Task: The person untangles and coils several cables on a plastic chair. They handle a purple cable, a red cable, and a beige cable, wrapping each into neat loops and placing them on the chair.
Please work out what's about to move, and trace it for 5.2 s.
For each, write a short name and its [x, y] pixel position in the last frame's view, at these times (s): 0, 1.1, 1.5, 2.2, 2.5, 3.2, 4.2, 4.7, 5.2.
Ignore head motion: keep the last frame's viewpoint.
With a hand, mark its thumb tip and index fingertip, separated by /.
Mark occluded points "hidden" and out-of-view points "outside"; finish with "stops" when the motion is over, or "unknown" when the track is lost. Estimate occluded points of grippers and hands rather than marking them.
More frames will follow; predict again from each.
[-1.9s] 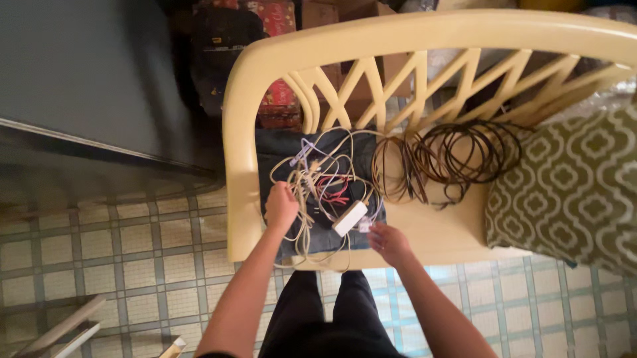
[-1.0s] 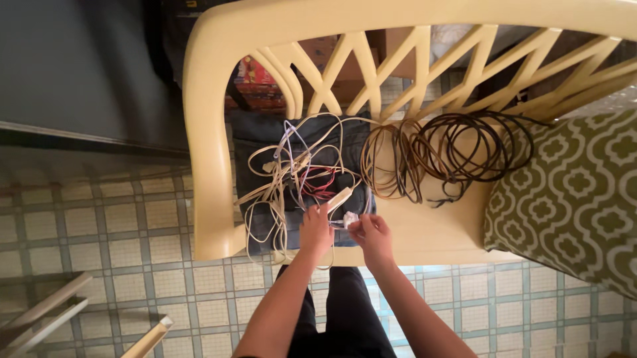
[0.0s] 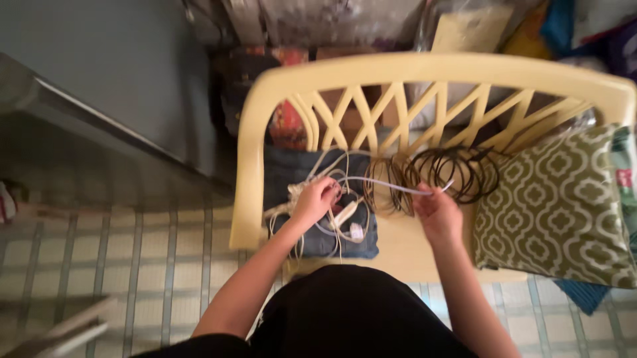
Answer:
purple cable with charger plug: [373, 182] [338, 162] [356, 149] [406, 156] [389, 216] [292, 91] [277, 131] [286, 117] [352, 157]
beige cable with white adapter: [309, 199] [299, 227] [302, 215] [273, 308] stops
left hand: [338, 189]/[337, 190] [335, 193]/[331, 186] [350, 196]/[337, 172] [400, 167]/[352, 112] [373, 107]/[368, 55] [175, 74]/[224, 65] [228, 95]/[240, 114] [246, 122]/[255, 133] [320, 171]/[324, 168]
right hand: [436, 191]/[424, 190] [370, 130]/[359, 133] [465, 79]/[439, 78] [461, 38]/[442, 73] [375, 112]/[366, 132] [358, 156]/[352, 160] [337, 188]/[342, 191] [365, 154]/[362, 168] [460, 95]/[445, 73]

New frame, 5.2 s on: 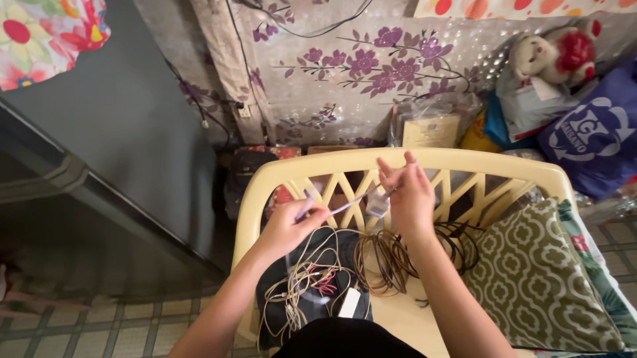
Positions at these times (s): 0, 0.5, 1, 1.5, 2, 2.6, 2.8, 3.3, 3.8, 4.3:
purple cable with charger plug: [346, 206] [346, 199] [383, 201] [369, 202] [353, 223] [362, 203] [372, 177] [368, 229] [382, 206] [359, 250]
left hand: [324, 215]/[326, 215] [298, 181]/[307, 190] [308, 214]/[316, 218] [349, 242]/[350, 236] [312, 182]/[313, 191] [317, 207]/[319, 211] [343, 250]/[345, 237] [338, 203]/[338, 200] [330, 241]/[340, 214] [347, 234]/[339, 230]
right hand: [412, 163]/[403, 152] [393, 200]/[382, 217] [413, 180]/[383, 177] [372, 195]/[385, 165] [378, 217]/[355, 216] [409, 178]/[373, 174] [381, 173]/[376, 152] [386, 199]/[366, 220] [408, 179]/[377, 173] [352, 227]/[337, 232]

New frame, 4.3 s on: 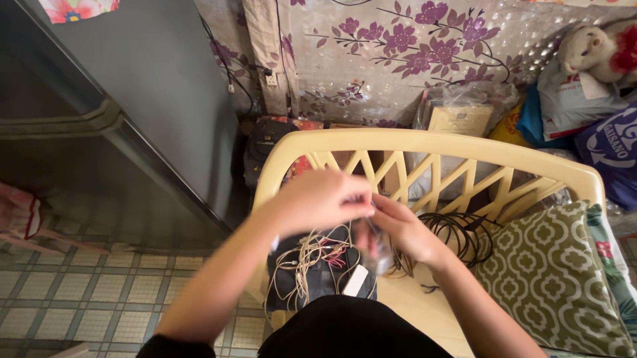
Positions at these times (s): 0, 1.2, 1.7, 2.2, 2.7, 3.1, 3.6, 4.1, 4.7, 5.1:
purple cable with charger plug: [376, 231] [400, 191] [372, 187] [340, 184] [349, 178] [366, 189] [372, 196] [377, 188] [399, 220] [391, 214]
left hand: [367, 213]/[358, 209] [386, 199]/[387, 186] [355, 180]/[363, 176] [323, 168]/[327, 169] [346, 160]/[342, 158] [360, 169]/[354, 160] [371, 168]/[370, 171] [388, 180]/[385, 174] [399, 220]/[400, 212] [389, 222]/[397, 216]
right hand: [371, 208]/[355, 210] [429, 174]/[412, 187] [381, 185]/[376, 176] [338, 186]/[337, 178] [360, 174]/[359, 149] [384, 151]/[379, 150] [396, 152]/[397, 145] [379, 221]/[379, 209] [397, 193]/[383, 186] [403, 199]/[397, 172]

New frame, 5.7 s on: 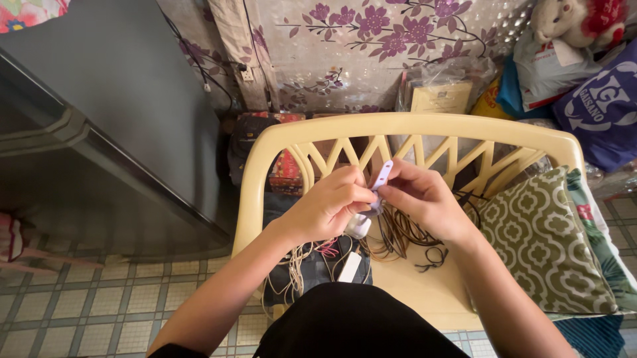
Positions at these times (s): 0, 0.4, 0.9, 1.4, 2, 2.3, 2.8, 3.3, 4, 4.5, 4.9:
purple cable with charger plug: [370, 201] [370, 204] [377, 210] [358, 206] [373, 202] [364, 194] [404, 261] [420, 286] [439, 296] stops
beige cable with white adapter: [299, 255] [299, 255] [299, 255] [299, 255] [299, 255] [299, 255] [299, 255] [299, 255] [299, 255] [320, 211] [309, 240]
left hand: [369, 207]/[373, 200] [371, 203]/[369, 190] [377, 212]/[371, 197] [367, 206]/[360, 197] [373, 195]/[372, 191] [344, 182]/[354, 183] [396, 260]/[397, 267] [416, 287]/[411, 287] [389, 287]/[385, 286] [311, 267]/[296, 246] [308, 267]/[296, 251]
right hand: [384, 191]/[376, 185] [386, 200]/[377, 190] [390, 205]/[386, 197] [383, 197]/[384, 187] [389, 207]/[382, 186] [392, 206]/[369, 209] [422, 262]/[410, 264] [429, 288]/[429, 288] [436, 283]/[455, 291] [339, 270]/[341, 260] [344, 253]/[348, 256]

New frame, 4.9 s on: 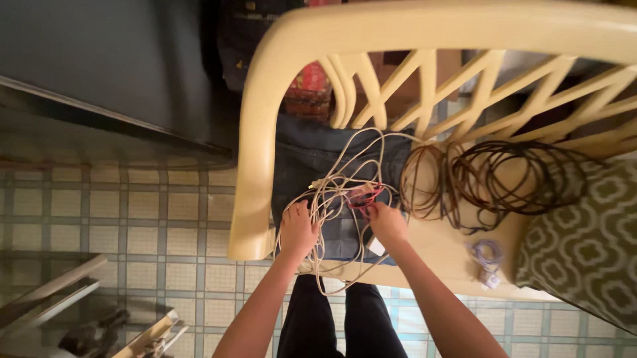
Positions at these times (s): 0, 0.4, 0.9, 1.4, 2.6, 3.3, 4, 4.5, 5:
red cable: [363, 197] [403, 252] [432, 286] [393, 120] [338, 82] [566, 349] outside hidden hidden
beige cable with white adapter: [326, 201] [322, 229] stops
left hand: [320, 224]/[306, 202] [394, 218]/[400, 206] [360, 166]/[370, 188] [48, 63]/[79, 88] outside [295, 192]/[289, 177] [529, 275]/[522, 265] [482, 353]/[443, 330] [358, 170]/[380, 160]
right hand: [371, 207]/[375, 209] [410, 220]/[406, 213] [432, 148]/[406, 161] outside outside unknown

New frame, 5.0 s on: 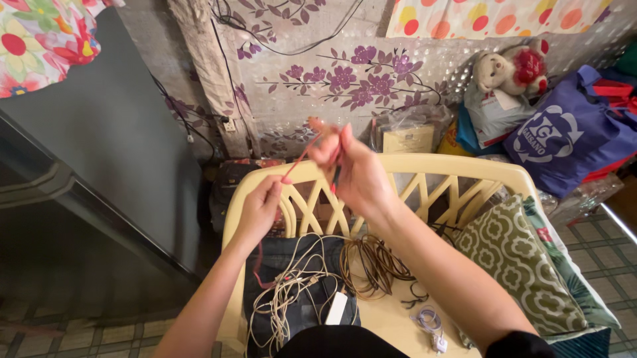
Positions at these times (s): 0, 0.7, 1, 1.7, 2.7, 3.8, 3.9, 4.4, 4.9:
red cable: [311, 149] [296, 187] [314, 158] [329, 193] [340, 188] [339, 198] [339, 195] [328, 202] [339, 203]
left hand: [280, 183]/[289, 185] [271, 182]/[273, 188] [288, 180]/[293, 180] [299, 194]/[298, 192] [326, 216]/[321, 217] [321, 196]/[338, 201] [321, 195]/[336, 202] [318, 200]/[312, 205] [327, 194]/[331, 204]
right hand: [352, 125]/[316, 124] [313, 170]/[293, 194] [345, 136]/[313, 146] [332, 198]/[325, 191] [328, 204]/[335, 198] [360, 177]/[337, 188] [360, 175]/[342, 189] [359, 192]/[345, 195] [344, 195]/[341, 187]

